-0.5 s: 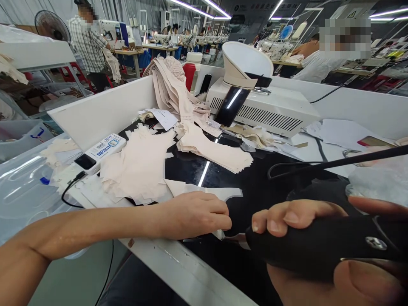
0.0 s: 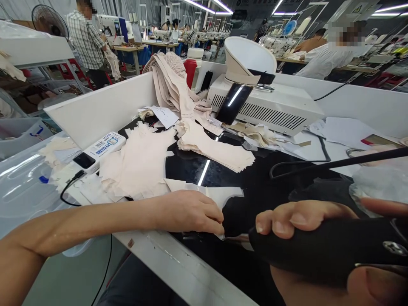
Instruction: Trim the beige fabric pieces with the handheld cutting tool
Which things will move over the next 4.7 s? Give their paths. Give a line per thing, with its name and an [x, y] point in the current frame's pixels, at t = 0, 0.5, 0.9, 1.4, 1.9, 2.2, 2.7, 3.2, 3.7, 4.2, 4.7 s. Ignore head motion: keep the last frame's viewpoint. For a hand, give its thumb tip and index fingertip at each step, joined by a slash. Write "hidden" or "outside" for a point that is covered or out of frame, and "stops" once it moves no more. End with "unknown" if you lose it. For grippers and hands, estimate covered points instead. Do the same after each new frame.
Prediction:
beige fabric piece: [204, 192] [202, 191] [204, 192] [205, 193] [205, 192] [206, 192] [212, 203] [197, 250] [189, 246] stops
black handheld cutting tool: hidden hidden [356, 245] [377, 245] [380, 242] [379, 243] outside outside hidden hidden hidden
left hand: [214, 223]/[218, 237] [215, 224]/[217, 232] [213, 225]/[217, 233] [215, 228]/[219, 232] [216, 226]/[219, 230] [216, 226]/[220, 230] [205, 219]/[214, 229] [216, 232]/[224, 240] [229, 232]/[233, 230] [225, 233]/[229, 227] [225, 232]/[231, 228]

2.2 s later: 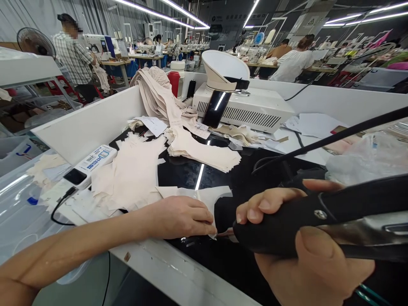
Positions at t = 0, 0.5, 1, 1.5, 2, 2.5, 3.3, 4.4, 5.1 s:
beige fabric piece: [198, 195] [205, 205] [193, 254] [187, 251] [186, 250] [186, 250] [186, 251] [195, 245] [194, 246]
black handheld cutting tool: [322, 221] [347, 239] outside outside outside outside outside [380, 193] [370, 194]
left hand: [210, 228]/[214, 231] [199, 222]/[208, 231] [210, 233]/[218, 240] [224, 232]/[227, 229] [220, 233]/[223, 227] [220, 232]/[225, 228] [220, 232]/[226, 226] [208, 218]/[211, 225] [209, 219]/[209, 226]
right hand: [291, 210]/[304, 182] [314, 235]/[314, 196] [355, 196]/[355, 171] [342, 195]/[341, 173] [335, 193]/[339, 173] [335, 188]/[340, 172] [334, 196]/[339, 181] [331, 183]/[330, 165] [313, 182]/[325, 168]

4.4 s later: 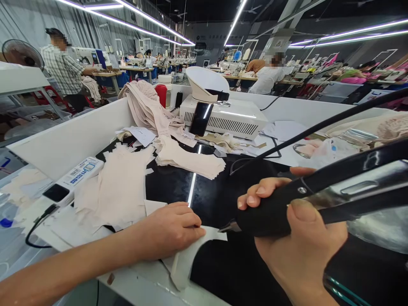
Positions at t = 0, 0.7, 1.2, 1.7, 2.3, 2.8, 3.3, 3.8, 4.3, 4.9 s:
beige fabric piece: [184, 257] [183, 258] [183, 257] [183, 257] [190, 244] [199, 239] [171, 213] [167, 215] stops
black handheld cutting tool: [322, 196] [317, 196] [322, 208] [328, 212] [334, 226] [337, 250] [333, 260] [293, 214] [295, 215] [296, 214]
left hand: [195, 227]/[199, 234] [197, 228]/[198, 236] [197, 229]/[200, 235] [195, 227]/[199, 236] [180, 234]/[195, 235] [171, 240]/[184, 245] [200, 274]/[201, 244] [198, 282]/[198, 244] [200, 285]/[203, 247] [198, 284]/[201, 248]
right hand: [285, 189]/[289, 171] [274, 188]/[285, 174] [285, 202]/[288, 179] [290, 204]/[295, 183] [282, 211]/[293, 193] [282, 230]/[297, 209] [273, 242]/[294, 219] [258, 200]/[278, 183] [254, 201]/[268, 182] [255, 205]/[265, 183]

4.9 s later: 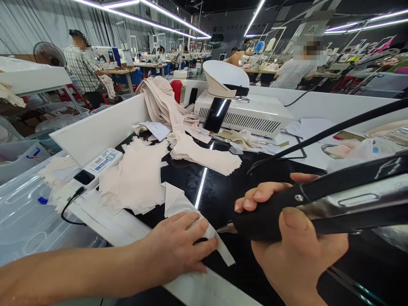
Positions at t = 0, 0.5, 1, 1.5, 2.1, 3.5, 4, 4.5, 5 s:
beige fabric piece: [182, 207] [181, 206] [181, 206] [182, 204] [183, 204] [182, 204] [199, 217] [205, 223] [199, 216]
black handheld cutting tool: [322, 206] [322, 208] [322, 201] [320, 193] [307, 208] [292, 173] [353, 206] outside [396, 262]
left hand: [209, 272]/[213, 240] [209, 267]/[211, 239] [208, 270]/[212, 239] [209, 264]/[213, 238] [200, 266]/[205, 237] [196, 253]/[207, 232] [188, 224]/[187, 221] [191, 228]/[190, 224] [225, 264]/[218, 267]
right hand: [277, 194]/[289, 177] [281, 192]/[296, 176] [275, 187]/[288, 175] [261, 188]/[277, 175] [260, 196]/[277, 181] [238, 174]/[257, 161] [290, 188]/[318, 180] [347, 240]/[353, 213] [319, 239]/[326, 213]

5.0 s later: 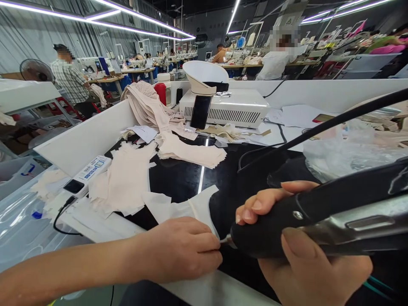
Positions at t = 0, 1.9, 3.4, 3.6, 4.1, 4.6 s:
beige fabric piece: [188, 211] [189, 204] [203, 234] [193, 250] [194, 257] [193, 260]
black handheld cutting tool: [322, 221] [277, 201] [263, 194] [263, 195] [265, 196] [265, 190]
left hand: [213, 253]/[208, 257] [210, 243]/[214, 240] [212, 250]/[209, 234] [205, 239]/[204, 231] [206, 249]/[209, 237] [205, 252]/[208, 239]
right hand: [267, 211]/[278, 189] [270, 192]/[275, 171] [247, 187]/[262, 173] [250, 185]/[264, 172] [254, 184]/[268, 168] [234, 187]/[254, 170]

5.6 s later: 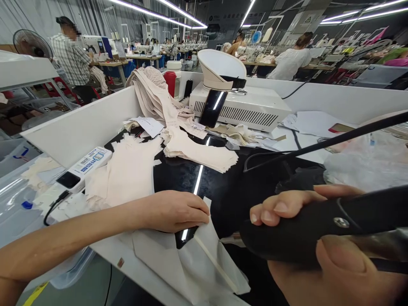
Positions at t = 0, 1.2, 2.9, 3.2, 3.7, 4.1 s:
beige fabric piece: [191, 268] [194, 268] [205, 236] [204, 208] [199, 174] [198, 150]
black handheld cutting tool: [331, 229] [316, 208] hidden hidden [378, 178] [378, 178]
left hand: [204, 225]/[207, 226] [205, 255]/[211, 238] [218, 220]/[216, 223] [199, 174]/[182, 169] [195, 142]/[179, 149] [179, 121]/[175, 123]
right hand: [310, 215]/[318, 189] [260, 185]/[292, 173] [229, 187]/[204, 198] [203, 179]/[189, 196] [193, 158]/[193, 170] [221, 144]/[221, 147]

